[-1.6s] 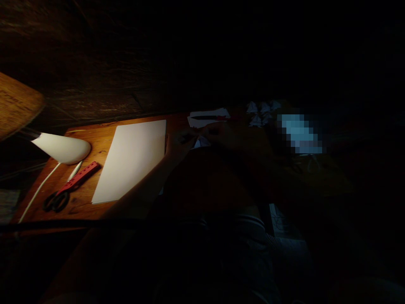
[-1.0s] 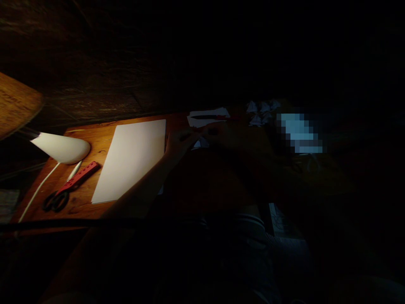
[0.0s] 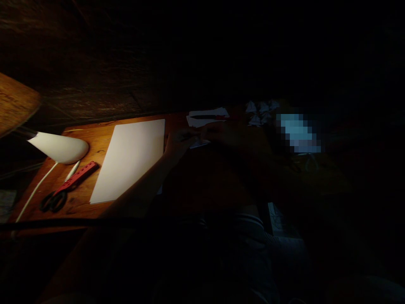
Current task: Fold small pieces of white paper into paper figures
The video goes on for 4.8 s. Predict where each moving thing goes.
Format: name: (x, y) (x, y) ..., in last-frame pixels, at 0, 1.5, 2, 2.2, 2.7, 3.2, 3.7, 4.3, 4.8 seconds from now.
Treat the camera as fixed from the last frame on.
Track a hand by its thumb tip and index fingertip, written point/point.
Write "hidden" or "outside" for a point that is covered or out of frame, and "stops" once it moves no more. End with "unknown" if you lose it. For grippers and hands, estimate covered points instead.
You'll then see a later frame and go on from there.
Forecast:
small folded white paper: (199, 142) (196, 133) (195, 133) (195, 133) stops
left hand: (199, 138)/(199, 135) (192, 129)/(188, 130) (192, 129)/(185, 129) (194, 130)/(187, 129) (196, 129)/(187, 130) (196, 129)/(188, 128) (194, 129)/(189, 129) (197, 129)/(193, 133) (199, 129)/(197, 137)
right hand: (198, 136)/(203, 139) (197, 137)/(197, 125) (199, 137)/(199, 130) stops

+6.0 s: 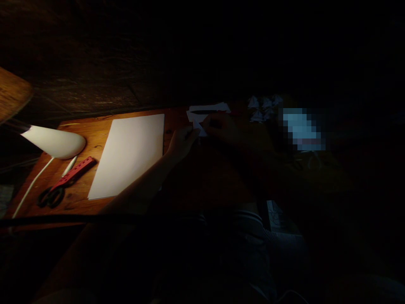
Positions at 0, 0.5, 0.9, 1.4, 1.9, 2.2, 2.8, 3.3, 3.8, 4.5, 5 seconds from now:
left hand: (201, 128)/(197, 139) (199, 127)/(198, 138) (199, 125)/(197, 135) (198, 125)/(195, 135) (197, 131)/(193, 131) (200, 134)/(195, 134) (196, 128)/(192, 135) (201, 131)/(194, 138) (198, 128)/(194, 131) (200, 132)/(195, 135) (202, 132)/(197, 135)
right hand: (201, 126)/(204, 129) (196, 132)/(206, 133) (199, 131)/(207, 133) (196, 133)/(205, 136) (200, 138)/(205, 139) (196, 138)/(203, 139) (195, 135)/(203, 138) (196, 129)/(204, 134) (198, 128)/(206, 127) (198, 130)/(202, 133) (200, 122)/(206, 127)

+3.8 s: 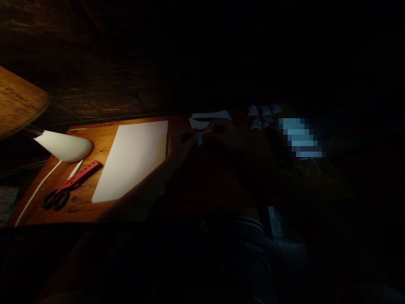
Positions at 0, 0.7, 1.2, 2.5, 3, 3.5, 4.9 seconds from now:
small folded white paper: (200, 139) (202, 142) (202, 136) (203, 134) (203, 130) (203, 130) (198, 133)
right hand: (200, 135)/(208, 134) (200, 137)/(204, 139) (202, 129)/(208, 134) (200, 128)/(213, 134) (203, 123)/(215, 132) (203, 124)/(213, 133) (200, 134)/(206, 136)

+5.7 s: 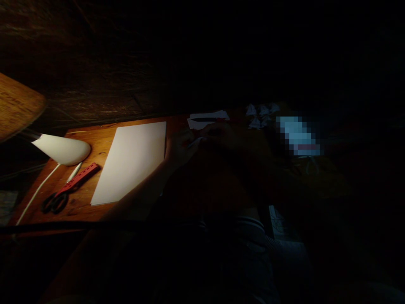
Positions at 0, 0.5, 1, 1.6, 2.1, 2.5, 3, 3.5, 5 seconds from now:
left hand: (203, 140)/(192, 147) (199, 140)/(191, 143) (198, 139)/(197, 139) (197, 135)/(195, 127) (199, 138)/(192, 129) (200, 139)/(194, 135) (200, 140)/(192, 140) (199, 141)/(192, 141) (199, 142)/(192, 136)
right hand: (198, 139)/(203, 139) (199, 137)/(204, 137) (199, 140)/(204, 139) (200, 138)/(204, 135) (198, 139)/(202, 136) (201, 139)/(204, 140) (206, 137)/(204, 138) (207, 137)/(206, 138) (209, 137)/(210, 138)

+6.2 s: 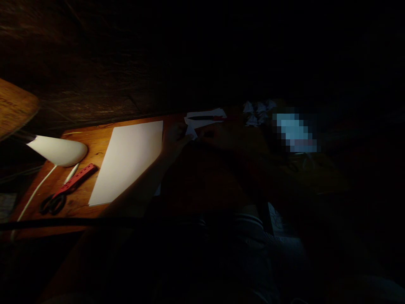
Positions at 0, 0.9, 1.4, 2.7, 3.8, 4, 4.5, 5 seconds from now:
small folded white paper: (191, 133) (193, 136) (195, 137) (194, 134) (196, 134) (197, 135) (198, 140) (202, 147)
left hand: (194, 135)/(188, 129) (193, 136)/(192, 131) (193, 133)/(194, 133) (188, 128)/(189, 132) (196, 131)/(192, 138) (196, 133)/(191, 141) (194, 135)/(190, 132) (199, 146)/(204, 147)
right hand: (197, 140)/(199, 143) (196, 137)/(197, 133) (199, 134)/(198, 133) (197, 130)/(201, 128) (195, 133)/(200, 130) (195, 131)/(203, 131) (202, 136)/(203, 131) (206, 140)/(205, 138)

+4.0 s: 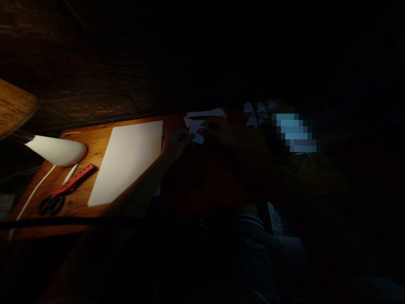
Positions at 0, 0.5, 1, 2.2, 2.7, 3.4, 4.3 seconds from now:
small folded white paper: (197, 135) (198, 140) (202, 147) (205, 147) stops
left hand: (196, 133)/(190, 141) (194, 135)/(189, 132) (199, 146)/(204, 147) (200, 150)/(203, 150) stops
right hand: (194, 130)/(202, 131) (202, 136)/(203, 131) (205, 140)/(204, 138) (208, 139)/(206, 140) (210, 144)/(206, 142) (209, 142)/(208, 141) (209, 136)/(205, 140)

